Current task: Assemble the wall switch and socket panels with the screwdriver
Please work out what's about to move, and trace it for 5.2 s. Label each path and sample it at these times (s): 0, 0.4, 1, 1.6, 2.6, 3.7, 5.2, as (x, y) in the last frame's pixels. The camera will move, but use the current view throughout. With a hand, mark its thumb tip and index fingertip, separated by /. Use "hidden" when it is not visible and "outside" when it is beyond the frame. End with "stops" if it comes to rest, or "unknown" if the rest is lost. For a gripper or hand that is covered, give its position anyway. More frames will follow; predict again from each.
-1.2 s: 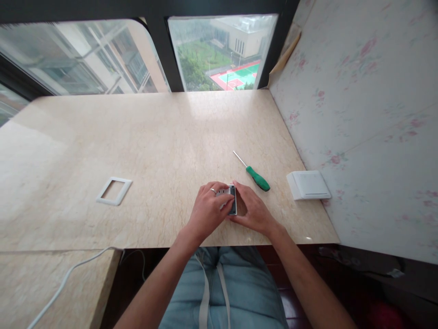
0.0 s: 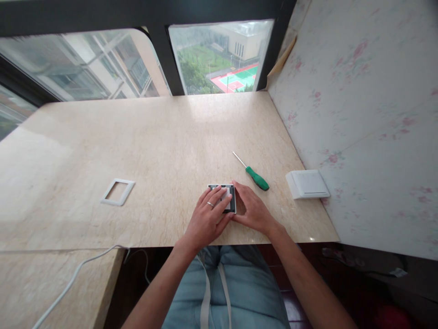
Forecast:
green-handled screwdriver: (252, 173) (252, 173) (252, 173) (252, 173) (255, 184) (233, 188) (233, 187)
left hand: (230, 213)/(234, 198) (231, 212)/(234, 200) (222, 216)/(213, 180) (218, 214)/(215, 185) stops
right hand: (227, 213)/(232, 181) (227, 213)/(232, 181) (225, 215)/(230, 181) (254, 189)/(258, 172) (260, 185)/(259, 165) (225, 191)/(228, 165) (224, 189)/(224, 174)

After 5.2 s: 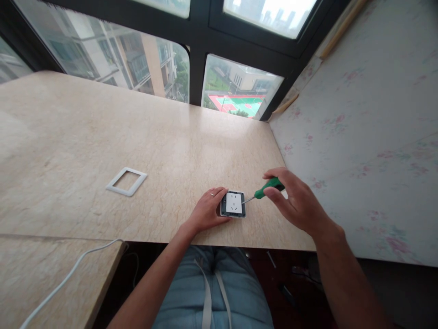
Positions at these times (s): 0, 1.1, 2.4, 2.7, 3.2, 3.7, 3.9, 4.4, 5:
right hand: (265, 189)/(261, 179) (261, 187)/(262, 173) (256, 180)/(261, 175) (261, 190)/(255, 172) (257, 180)/(271, 174) (265, 182)/(255, 166) (259, 186)/(260, 181) (267, 191)/(258, 177) (265, 196)/(254, 176)

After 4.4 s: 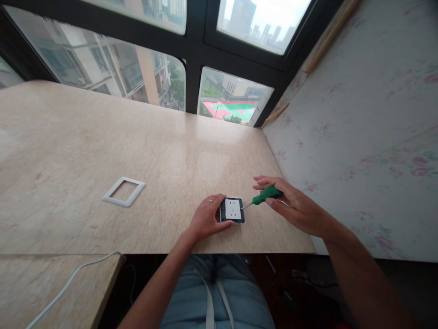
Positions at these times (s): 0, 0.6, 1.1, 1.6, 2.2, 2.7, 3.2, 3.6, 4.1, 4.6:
green-handled screwdriver: (262, 197) (260, 200) (260, 198) (263, 197) (260, 198) (261, 194) (261, 195) (262, 199) (262, 195) (277, 188)
right hand: (266, 197)/(256, 184) (264, 202)/(252, 183) (263, 199)/(254, 186) (256, 191)/(269, 193) (266, 199)/(257, 189) (257, 184)/(270, 190) (261, 186)/(265, 177) (265, 189)/(263, 193) (257, 185)/(278, 195) (290, 178)/(290, 187)

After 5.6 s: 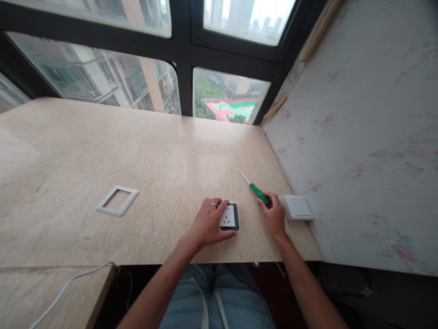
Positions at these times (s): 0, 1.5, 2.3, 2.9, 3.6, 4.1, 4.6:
green-handled screwdriver: (255, 189) (252, 184) (253, 179) stops
white square cover frame: (118, 200) (118, 200) (122, 201) (155, 205) (227, 214) (230, 215) (231, 217)
left hand: (234, 234)/(230, 203) (189, 207)/(184, 194) (125, 212)/(97, 200) (159, 217)/(133, 207) (236, 224)/(209, 211) (234, 234)/(213, 217) (230, 232)/(225, 203)
right hand: (259, 198)/(262, 193) (262, 194)/(258, 187) (259, 189)/(257, 181) (261, 190)/(259, 183) (243, 221)/(239, 197) (239, 235)/(233, 200) (237, 236)/(234, 202)

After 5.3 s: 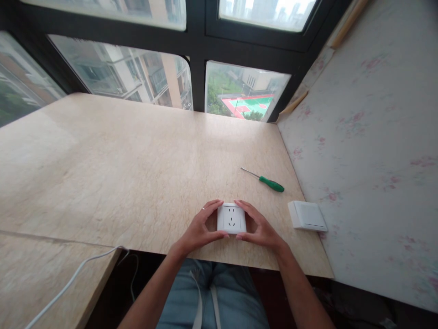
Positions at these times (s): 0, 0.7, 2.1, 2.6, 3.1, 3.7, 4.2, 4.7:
square socket box with white five-hole outlet: (231, 219) (232, 221) (231, 220) (231, 219) (232, 218) (241, 215) (274, 212) (274, 212)
white square cover frame: (231, 218) (231, 220) (232, 222) (232, 223) (233, 224) (244, 222) (281, 219) (282, 218)
left hand: (229, 234)/(225, 202) (228, 237)/(226, 205) (227, 235)/(227, 207) (227, 236)/(222, 203) (227, 236)/(221, 203) (239, 231)/(231, 200) (273, 229)/(264, 193) (266, 211)/(266, 196)
right hand: (237, 238)/(236, 202) (237, 240)/(237, 204) (237, 237)/(238, 203) (235, 237)/(240, 203) (236, 235)/(242, 203) (247, 237)/(258, 210) (286, 248)/(290, 235) (271, 228)/(293, 213)

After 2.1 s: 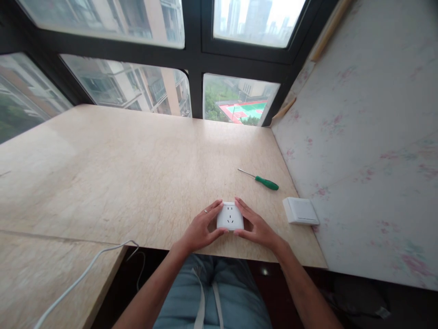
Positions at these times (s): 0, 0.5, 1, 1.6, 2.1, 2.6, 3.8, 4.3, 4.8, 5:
square socket box with white five-hole outlet: (230, 217) (230, 216) (230, 216) (239, 213) (271, 210) stops
white square cover frame: (230, 216) (230, 215) (230, 216) (240, 212) (271, 210) stops
left hand: (226, 230)/(225, 204) (227, 231)/(220, 201) (226, 231)/(220, 201) (238, 227)/(229, 198) (269, 224)/(260, 191) (262, 207)/(261, 193) (261, 222)/(258, 192) (263, 223)/(258, 191) (263, 223)/(262, 197) (263, 223)/(262, 197)
right hand: (235, 232)/(235, 200) (234, 231)/(238, 200) (234, 230)/(239, 200) (245, 231)/(254, 206) (280, 240)/(284, 227) (267, 222)/(286, 208) (262, 213)/(282, 198) (265, 213)/(279, 200) (264, 214)/(272, 204) (263, 215)/(272, 204)

